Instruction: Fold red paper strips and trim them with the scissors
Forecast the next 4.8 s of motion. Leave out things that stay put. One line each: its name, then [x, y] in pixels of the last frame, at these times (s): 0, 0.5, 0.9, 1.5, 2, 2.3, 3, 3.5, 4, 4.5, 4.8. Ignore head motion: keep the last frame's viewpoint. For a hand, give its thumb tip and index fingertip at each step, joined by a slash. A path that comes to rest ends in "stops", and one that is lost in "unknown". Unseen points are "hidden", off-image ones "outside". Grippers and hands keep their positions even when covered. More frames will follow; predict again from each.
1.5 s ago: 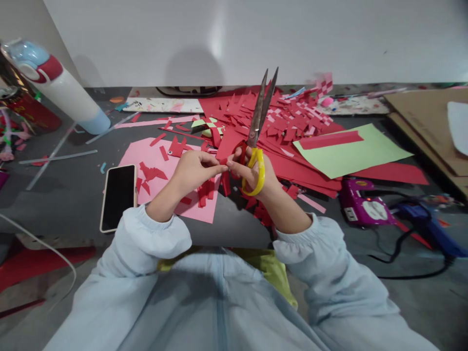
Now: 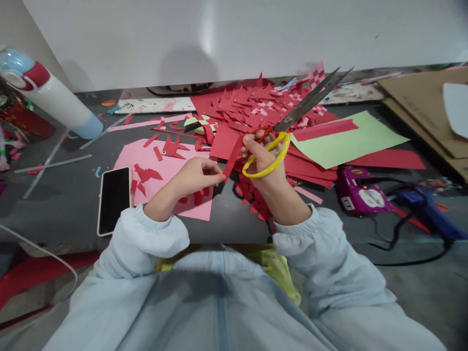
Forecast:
large scissors with yellow and red handles: [286, 123] [266, 132] [260, 136] [271, 128] [257, 128] [265, 126] [267, 131] [268, 133] [269, 130] [265, 126] [266, 126]
red paper strip: [233, 159] [220, 159] [218, 159] [217, 154] [220, 156] [222, 156] [223, 155] [223, 155] [223, 156] stops
left hand: [226, 178]/[221, 182] [221, 165]/[216, 170] [217, 159]/[215, 167] [215, 162]/[213, 167] [221, 163]/[219, 169] [224, 167]/[220, 169] [228, 166]/[222, 170] [230, 169]/[226, 169] [224, 165]/[221, 170] [224, 168]/[222, 173] [225, 169]/[222, 174]
right hand: [245, 137]/[255, 138] [223, 156]/[239, 151] [221, 161]/[237, 154] [229, 153]/[243, 148] [221, 158]/[237, 150] [223, 154]/[242, 147] [225, 152]/[242, 148] [224, 154]/[243, 151] [225, 153]/[243, 149] stops

